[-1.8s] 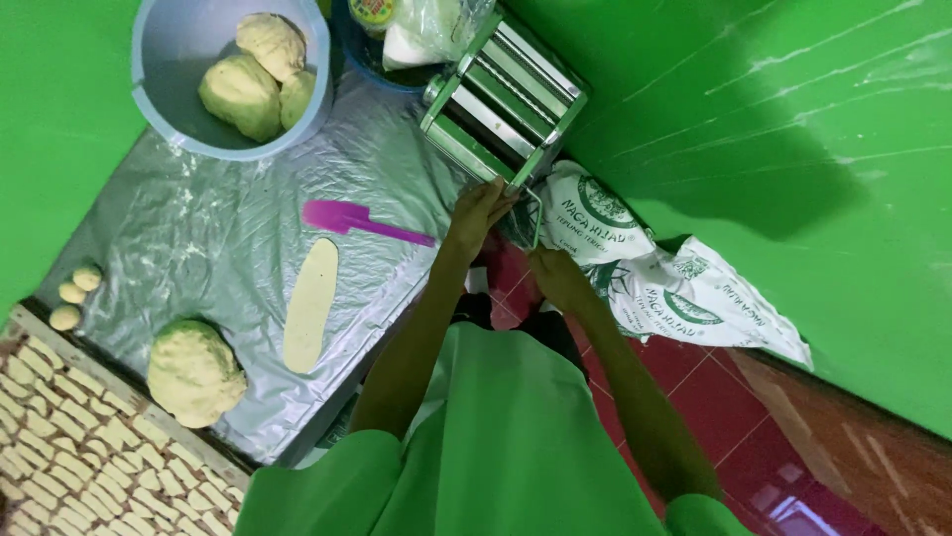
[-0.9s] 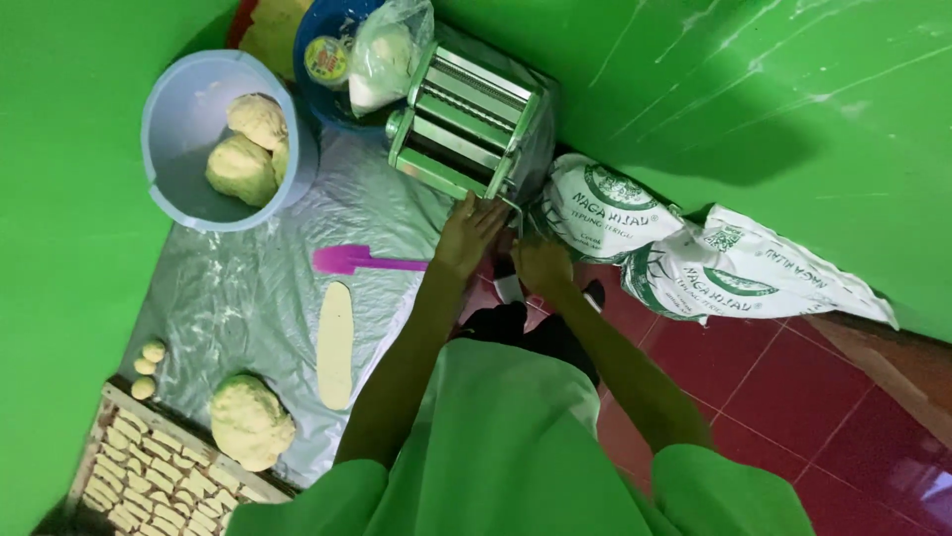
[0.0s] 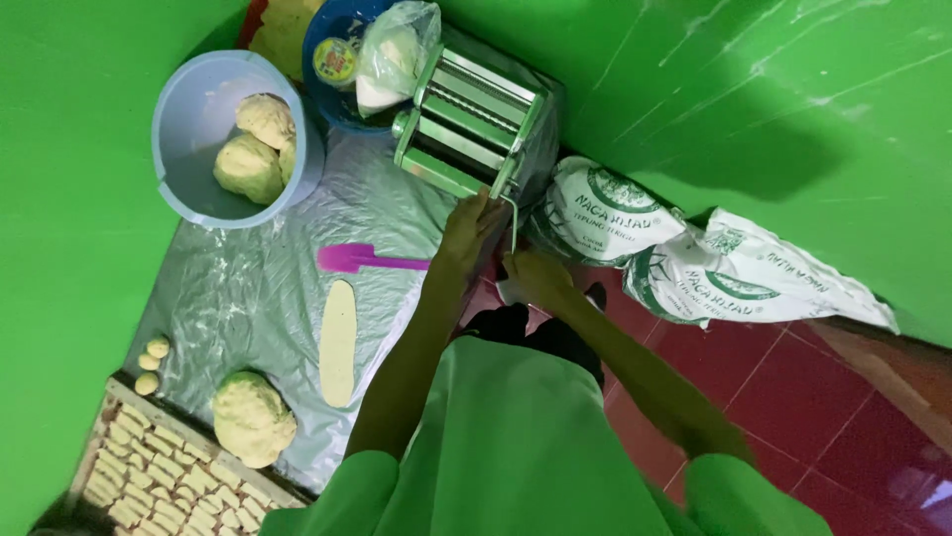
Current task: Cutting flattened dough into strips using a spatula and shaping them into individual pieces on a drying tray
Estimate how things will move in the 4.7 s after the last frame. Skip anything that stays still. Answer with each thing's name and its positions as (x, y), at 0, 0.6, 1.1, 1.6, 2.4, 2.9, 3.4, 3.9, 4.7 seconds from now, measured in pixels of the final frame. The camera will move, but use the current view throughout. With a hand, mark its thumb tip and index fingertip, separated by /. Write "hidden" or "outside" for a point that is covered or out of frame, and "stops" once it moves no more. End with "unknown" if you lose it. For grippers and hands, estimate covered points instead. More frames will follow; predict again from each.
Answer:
pink plastic spatula: (370, 259) (370, 259) (370, 259) (370, 259) (380, 280) (339, 320) (340, 318) (337, 320) (352, 308)
pasta machine crank with orange grip: (513, 243) (558, 181) (560, 173) (590, 201) stops
left hand: (480, 188)/(487, 203) (493, 219)/(507, 216) (483, 251)/(492, 240) (475, 337)/(480, 333) (381, 349)/(362, 333) (363, 336)/(331, 324) (363, 331)/(329, 321) (366, 336)/(331, 325) (368, 353)/(366, 348)
right hand: (504, 278)/(516, 272) (562, 187)/(568, 188) (561, 174)/(560, 180) (556, 241)/(554, 230) (413, 292)/(409, 282) (368, 329)/(375, 320) (366, 323)/(373, 316) (365, 329)/(371, 320) (384, 318)/(388, 312)

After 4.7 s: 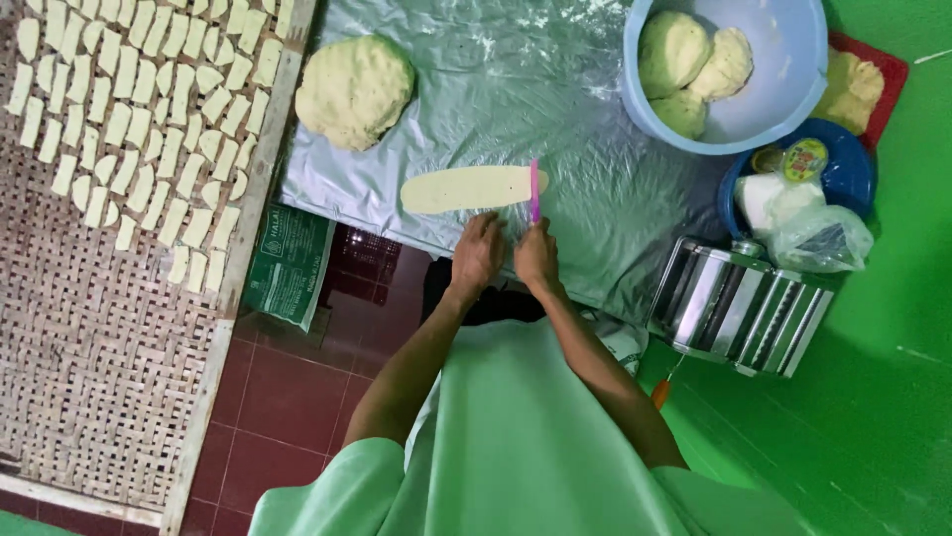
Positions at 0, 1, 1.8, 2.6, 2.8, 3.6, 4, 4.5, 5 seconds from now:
pink plastic spatula: (535, 197) (541, 227) (523, 179) (519, 165) (518, 182) (516, 183) (518, 170) (521, 216) (509, 197)
left hand: (502, 238)/(504, 231) (495, 213)/(496, 204) (514, 209)/(522, 172) (494, 211)/(497, 188) (488, 217)/(487, 196) (495, 228)/(501, 215) (494, 227)/(498, 216) (488, 229)/(501, 220) (502, 222)/(497, 183)
right hand: (529, 232)/(534, 231) (541, 259)/(541, 257) (521, 216)/(522, 212) (514, 198)/(519, 195) (513, 214)/(517, 212) (511, 212)/(514, 214) (515, 202)/(519, 203) (520, 251)/(522, 249) (504, 236)/(508, 230)

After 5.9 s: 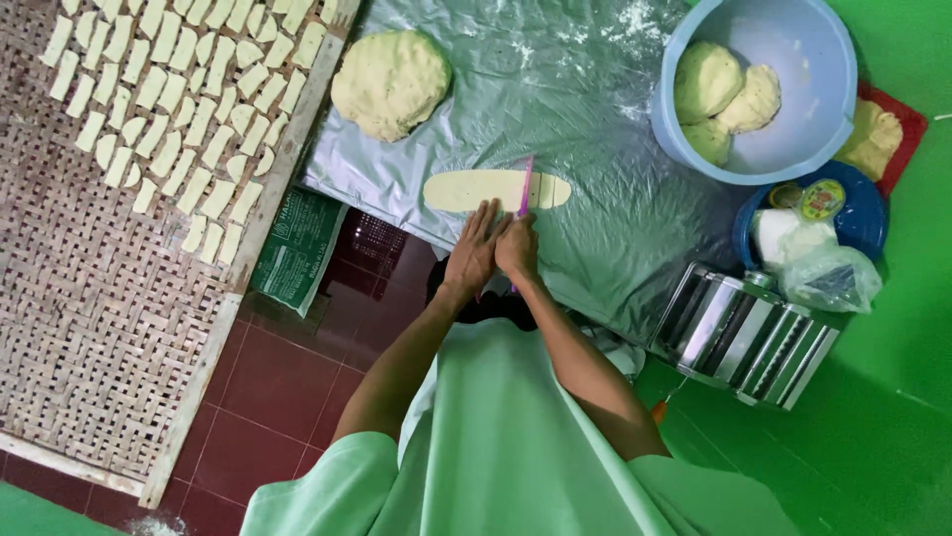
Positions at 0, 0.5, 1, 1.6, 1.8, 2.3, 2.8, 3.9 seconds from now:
pink plastic spatula: (525, 197) (530, 209) (528, 251) (524, 230) (525, 230) (525, 233) (529, 230) (530, 217)
left hand: (497, 243)/(513, 213) (503, 261)/(503, 237) (501, 262)/(503, 244) (502, 258)/(510, 239) (513, 255)/(518, 226) (514, 260)/(518, 226) (520, 255)/(523, 228) (476, 249)/(486, 237)
right hand: (512, 222)/(519, 220) (524, 236)/(529, 237) (524, 282)/(528, 278) (517, 263)/(522, 258) (514, 268)/(524, 256) (518, 264)/(521, 258) (512, 267)/(524, 254) (511, 246)/(525, 238)

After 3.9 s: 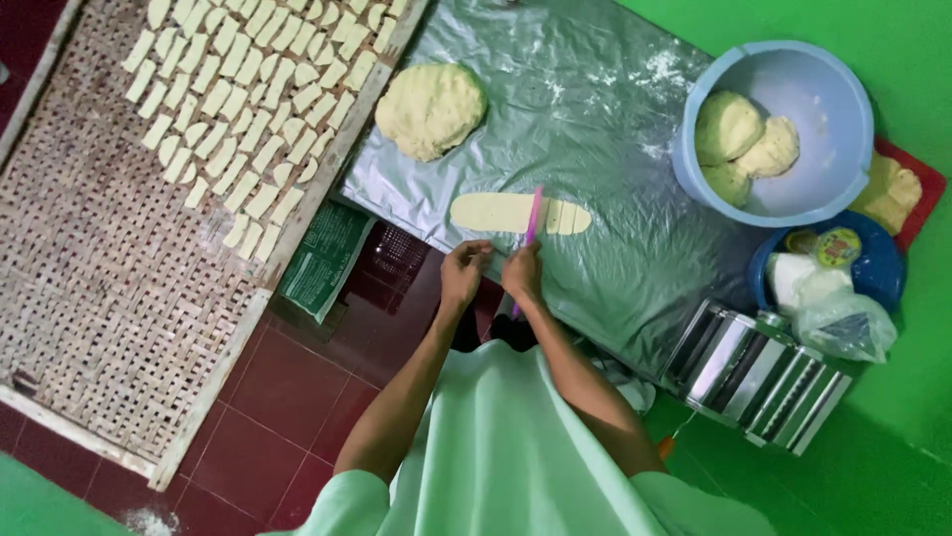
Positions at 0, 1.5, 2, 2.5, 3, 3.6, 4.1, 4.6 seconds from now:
pink plastic spatula: (533, 229) (516, 238) (517, 226) (520, 227) (511, 248) (500, 258) (498, 256) (509, 231)
left hand: (478, 256)/(489, 245) (502, 265)/(509, 233) (494, 262)/(511, 233) (469, 251)/(479, 224) (473, 248)/(479, 234) (477, 255)/(485, 237) (484, 280)/(491, 243) (475, 271)/(493, 243)
right hand: (513, 257)/(526, 249) (504, 272)/(510, 267) (503, 251)/(520, 244) (509, 252)/(518, 249) (500, 277)/(515, 268) (491, 286)/(495, 284) (482, 285)/(491, 278) (497, 252)/(508, 249)

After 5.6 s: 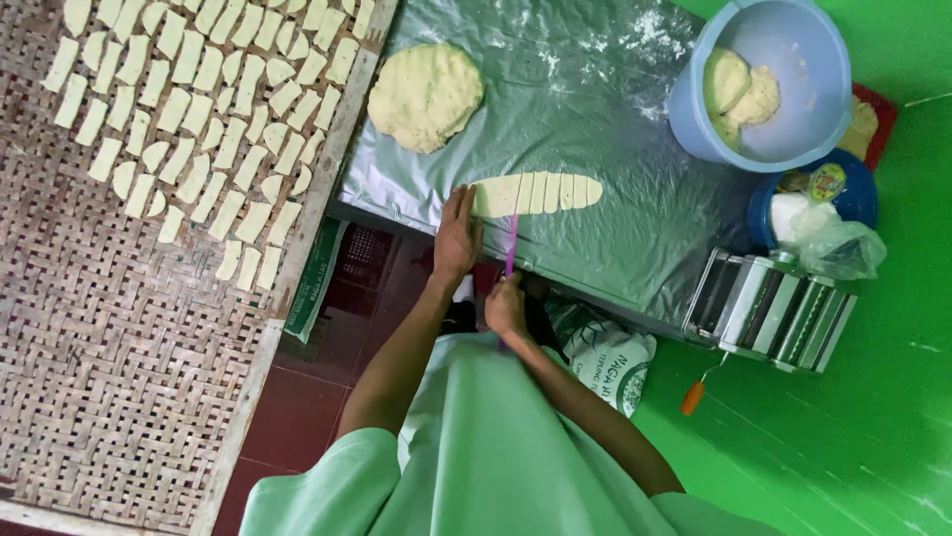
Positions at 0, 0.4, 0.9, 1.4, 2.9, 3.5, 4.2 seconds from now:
pink plastic spatula: (510, 256) (506, 226) (510, 219) (507, 218) (496, 232) (490, 210) (496, 187)
left hand: (477, 219)/(474, 184) (486, 232)/(491, 198) (500, 246)/(507, 205) (496, 249)/(504, 207) (471, 210)/(479, 186) (475, 212)/(489, 185) (477, 216)/(489, 196)
right hand: (499, 284)/(504, 284) (497, 252)/(500, 250) (502, 250)/(504, 246) (497, 247)/(502, 242) (483, 263)/(487, 260) (481, 241)/(482, 240) (484, 210)/(492, 203)

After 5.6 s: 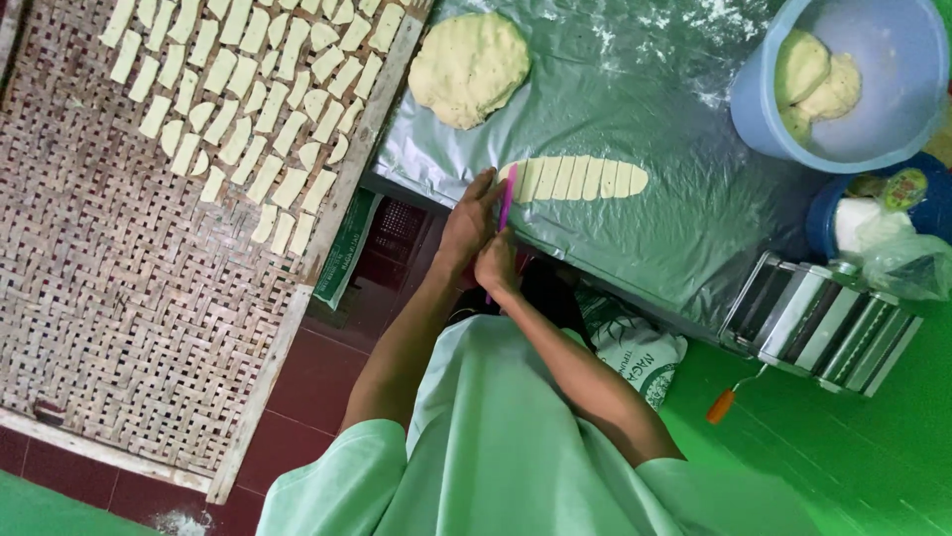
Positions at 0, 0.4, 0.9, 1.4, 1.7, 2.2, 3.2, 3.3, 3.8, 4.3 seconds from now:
pink plastic spatula: (506, 205) (508, 202) (513, 187) (508, 185) (520, 197) (692, 240) (747, 250) stops
rounded dough end piece: (638, 180) (638, 180) (638, 180) (638, 180) (638, 180) (638, 180) (721, 230) (712, 225) (714, 213) (720, 271)
rounded dough end piece: hidden hidden (506, 188) (506, 188) (506, 188) (506, 188) (554, 220) (552, 217) (549, 208) (583, 294)
left hand: (501, 213)/(508, 180) (509, 225)/(509, 179) (511, 208)/(512, 182) (499, 212)/(498, 179) (488, 216)/(501, 184) (504, 213)/(505, 194) (530, 208)/(527, 209) (528, 207)/(528, 204) (519, 203)/(517, 197) (567, 261)/(567, 258)
right hand: (496, 245)/(499, 240) (490, 244)/(498, 237) (495, 222)/(508, 212) (497, 220)/(510, 206) (511, 222)/(513, 223) (665, 262)/(666, 263) (668, 222)/(675, 207) (662, 215)/(670, 200) (666, 206)/(670, 203) (701, 250)/(694, 239)

